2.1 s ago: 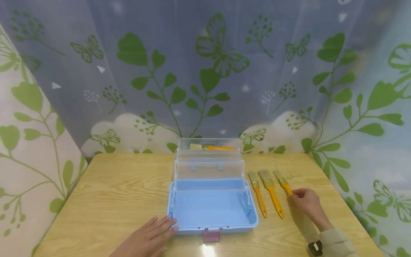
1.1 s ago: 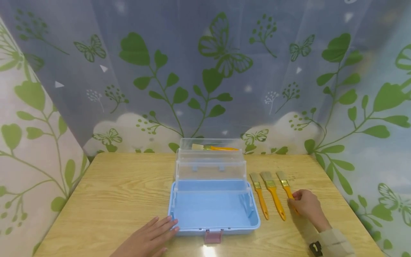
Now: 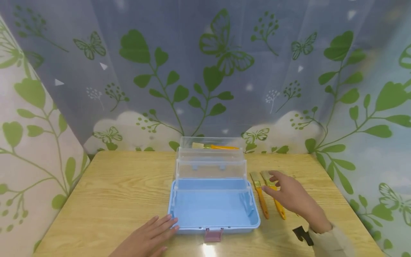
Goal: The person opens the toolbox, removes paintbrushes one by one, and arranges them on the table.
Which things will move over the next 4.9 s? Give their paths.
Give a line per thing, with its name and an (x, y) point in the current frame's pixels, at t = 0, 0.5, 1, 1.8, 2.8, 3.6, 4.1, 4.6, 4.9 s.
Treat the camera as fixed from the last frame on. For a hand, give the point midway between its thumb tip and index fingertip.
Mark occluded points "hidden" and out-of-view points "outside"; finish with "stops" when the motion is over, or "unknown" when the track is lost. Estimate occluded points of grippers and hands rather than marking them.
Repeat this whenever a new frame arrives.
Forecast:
right hand: (262, 177) (233, 151) (227, 141) (219, 145) (220, 146) (219, 145) (221, 145) (223, 145) (225, 145)

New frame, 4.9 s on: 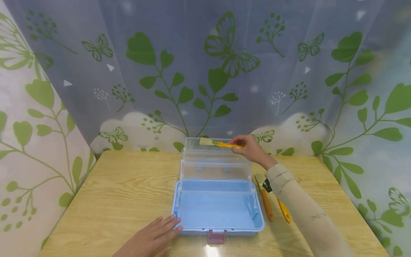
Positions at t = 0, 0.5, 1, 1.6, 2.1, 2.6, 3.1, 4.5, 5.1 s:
orange-handled paintbrush: (222, 144) (226, 145) (236, 150) (248, 154) (263, 160) (271, 166) (277, 171) (307, 179) (310, 181)
right hand: (229, 147) (233, 148) (243, 153) (254, 158) (267, 163) (274, 170) (281, 175) (307, 182) (310, 185)

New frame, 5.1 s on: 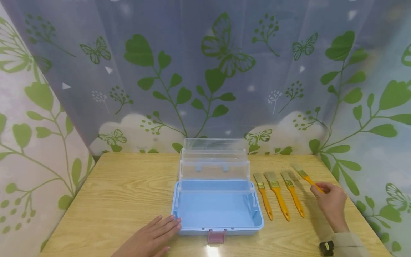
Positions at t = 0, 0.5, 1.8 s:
orange-handled paintbrush: (308, 179) (309, 183) (307, 190)
right hand: (308, 183) (309, 185) (304, 192)

